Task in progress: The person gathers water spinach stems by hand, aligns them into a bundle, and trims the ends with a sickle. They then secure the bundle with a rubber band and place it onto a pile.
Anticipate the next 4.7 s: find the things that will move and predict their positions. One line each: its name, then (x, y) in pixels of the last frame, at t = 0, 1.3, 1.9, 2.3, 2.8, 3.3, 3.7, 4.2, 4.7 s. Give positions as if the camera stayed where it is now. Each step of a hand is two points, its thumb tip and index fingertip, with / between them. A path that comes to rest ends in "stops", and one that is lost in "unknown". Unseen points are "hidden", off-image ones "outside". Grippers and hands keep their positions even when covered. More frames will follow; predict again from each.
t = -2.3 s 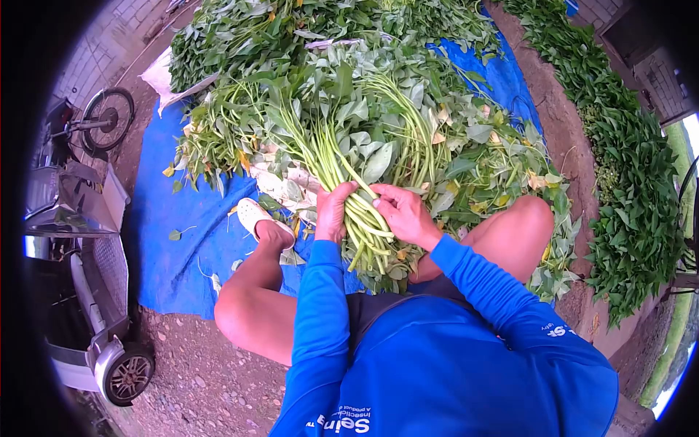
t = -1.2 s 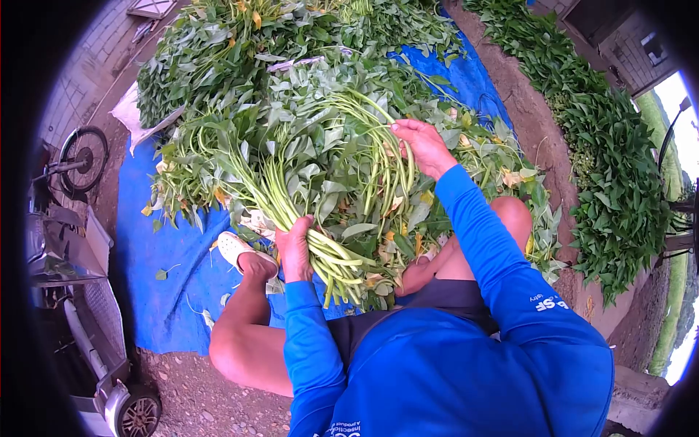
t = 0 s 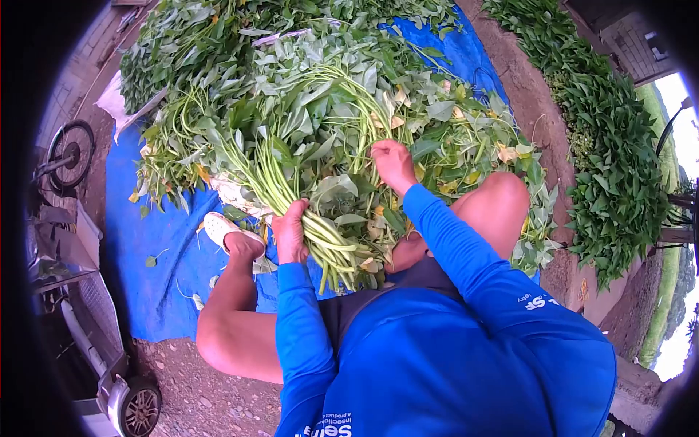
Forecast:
bundle of water spinach: (286, 205) (276, 194) (284, 182) (315, 198) (313, 201) (292, 188) (291, 120) (322, 172) (278, 161)
single water spinach stem: hidden (360, 64) outside hidden hidden hidden hidden hidden hidden
left hand: (304, 203)/(302, 202) (294, 197)/(295, 195) (305, 188)/(307, 186) (329, 196)/(332, 195) (330, 200)/(329, 199) (315, 209)/(307, 190) (247, 155)/(266, 100) (234, 225)/(250, 153) (256, 203)/(254, 171)
right hand: (375, 149)/(372, 147) (417, 80)/(411, 72) (427, 26)/(418, 16) (357, 219)/(355, 212) (349, 211)/(347, 204) (434, 98)/(435, 91) (379, 129)/(381, 43) (368, 143)/(348, 110) (302, 186)/(265, 139)

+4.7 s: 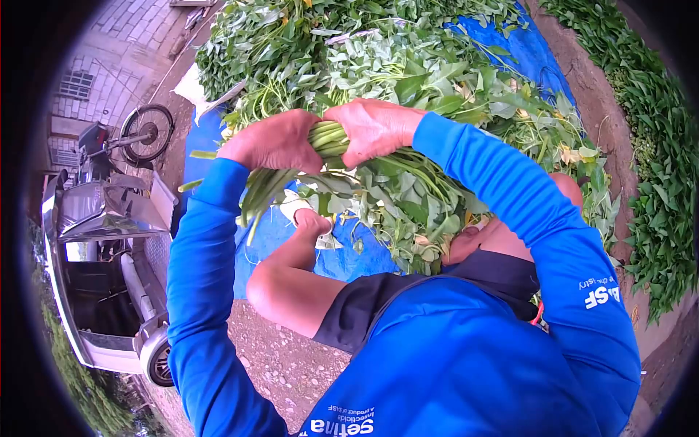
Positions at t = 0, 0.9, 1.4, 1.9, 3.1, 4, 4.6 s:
bundle of water spinach: (333, 140) (299, 159) (276, 156) (289, 156) (346, 171) (339, 172) (311, 174)
left hand: (311, 170)/(314, 147) (317, 169)/(320, 169) (296, 158)/(298, 158) (308, 161)/(312, 161) (358, 166)/(362, 162) (351, 178)/(362, 171) (322, 170)/(330, 170)
right hand: (352, 160)/(325, 122) (389, 218)/(369, 215) (421, 224)/(422, 224) (460, 116)/(466, 114) (373, 177)/(376, 173) (382, 185)/(354, 185) (447, 217)/(448, 213)

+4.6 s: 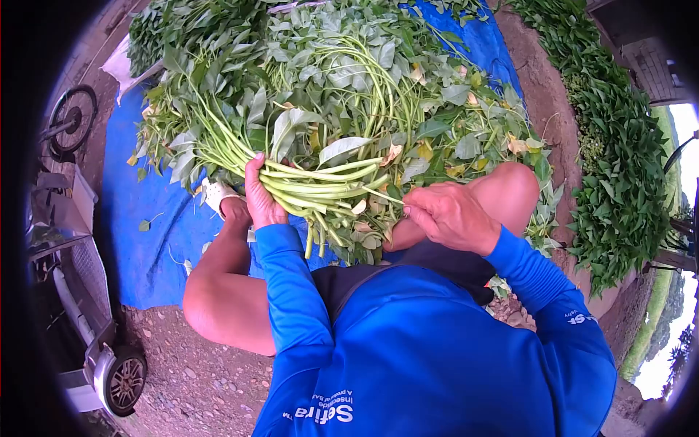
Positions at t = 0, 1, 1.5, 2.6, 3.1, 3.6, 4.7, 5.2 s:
bundle of water spinach: (246, 158) (274, 151) (280, 153) (310, 163) (255, 121) (251, 139) (294, 157) (305, 163)
single water spinach stem: hidden outside (298, 9) hidden hidden hidden hidden hidden
single water spinach stem: hidden hidden hidden hidden hidden (383, 71) outside hidden
left hand: (259, 154)/(267, 154) (291, 152)/(296, 154) (303, 154)/(307, 155) (328, 163)/(329, 164) (279, 139)/(272, 128) (281, 146)/(282, 151) (312, 154)/(316, 156) (319, 159)/(319, 156)
right hand: (414, 211)/(415, 206) (447, 29)/(446, 29) (387, 65)/(382, 52) (367, 205)/(369, 212) (471, 128)/(479, 124) (385, 105)/(388, 104) (384, 43)/(380, 33) (350, 185)/(351, 178)

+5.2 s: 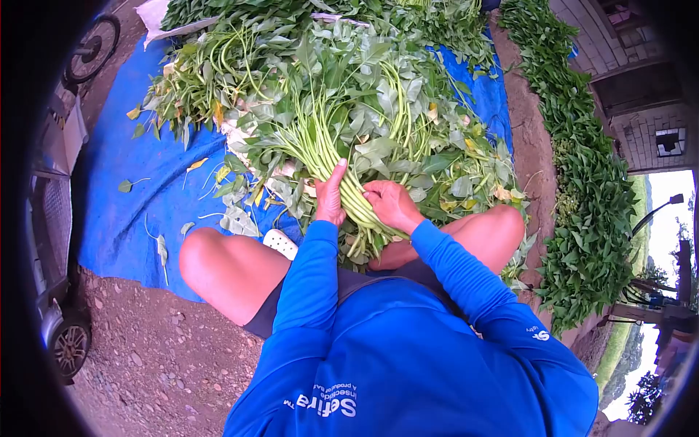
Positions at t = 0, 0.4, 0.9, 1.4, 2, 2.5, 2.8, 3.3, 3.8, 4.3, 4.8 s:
bundle of water spinach: (328, 164) (325, 159) (316, 152) (304, 145) (326, 153) (331, 152) (371, 150) (375, 139) (386, 136) (400, 149) (377, 124)
yellow leaf: hidden hidden hidden hidden hidden (367, 137) (367, 137) (367, 137) (367, 137) (368, 129) (485, 142)
left hand: (346, 164)/(340, 162) (343, 160)/(343, 161) (336, 151)/(336, 151) (322, 147)/(328, 146) (341, 157)/(340, 152) (327, 172)/(352, 157) (381, 175)/(385, 169) (383, 165)/(390, 165) (385, 156)/(393, 160) (389, 150)/(408, 158) (366, 144)/(370, 159)
right hand: (366, 195)/(365, 190) (392, 203)/(390, 195) (393, 199)/(387, 184) (465, 181)/(466, 165) (391, 246)/(394, 251) (493, 172)/(488, 159) (469, 182)/(463, 171) (452, 238)/(461, 240) (454, 268)/(458, 267) (439, 156)/(436, 139) (531, 164)/(529, 155)

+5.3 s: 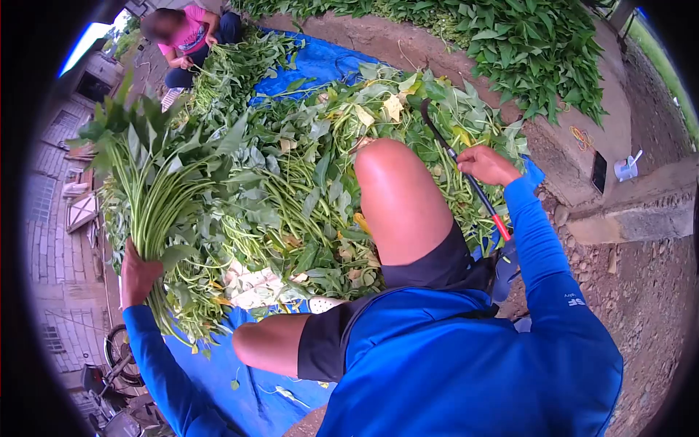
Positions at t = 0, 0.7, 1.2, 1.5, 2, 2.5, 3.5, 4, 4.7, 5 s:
bundle of water spinach: (151, 213) (245, 126) (306, 271) (304, 291) (318, 303) (320, 300) (346, 273) stops
left hand: (152, 259)/(139, 239) (219, 147)/(220, 120) (301, 286)/(288, 268) (324, 312)/(293, 291) (287, 296)/(277, 293) (305, 307)/(295, 297) (322, 246)/(325, 266) (321, 247)/(331, 258) (329, 255)/(335, 262) (337, 266)/(332, 276)
right hand: (460, 168)/(459, 163) (244, 63)/(234, 60) (296, 275)/(293, 261) (317, 291)/(297, 269) (337, 300)/(321, 283) (321, 291)/(307, 274) (359, 280)/(336, 254) (343, 285)/(348, 256) (347, 290)/(361, 258) (354, 294)/(363, 260)

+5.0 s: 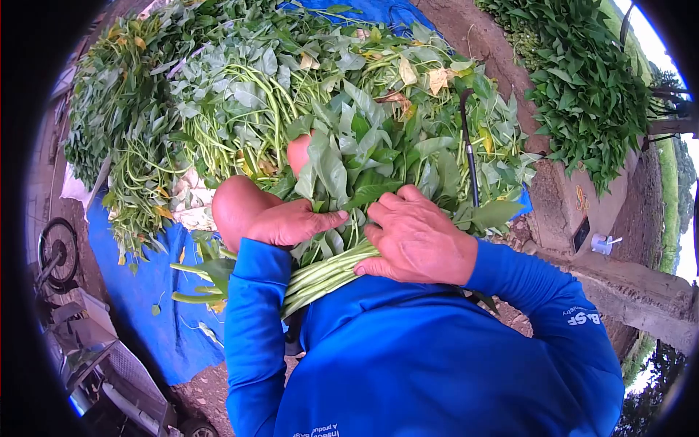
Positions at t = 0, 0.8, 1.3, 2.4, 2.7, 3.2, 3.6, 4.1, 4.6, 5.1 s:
bundle of water spinach: (358, 246) (325, 245) (329, 248) (307, 240) (319, 248) (310, 240) (330, 234) (341, 226) (350, 243) (291, 274)
left hand: (347, 229)/(327, 234) (333, 211)/(330, 209) (301, 214)/(313, 168) (288, 252)/(267, 188) (293, 249)/(278, 206) (306, 242)/(277, 200) (303, 238)/(291, 219) (300, 248)/(291, 228) (329, 274)/(318, 235) (282, 308)/(249, 267)
right hand: (365, 272)/(383, 233) (363, 262)/(334, 246) (350, 281)/(335, 269) (337, 228)/(289, 181) (292, 236)/(261, 153) (324, 231)/(299, 203) (362, 202)/(312, 172) (404, 183)/(354, 150) (456, 174)/(428, 149) (273, 293)/(263, 249)

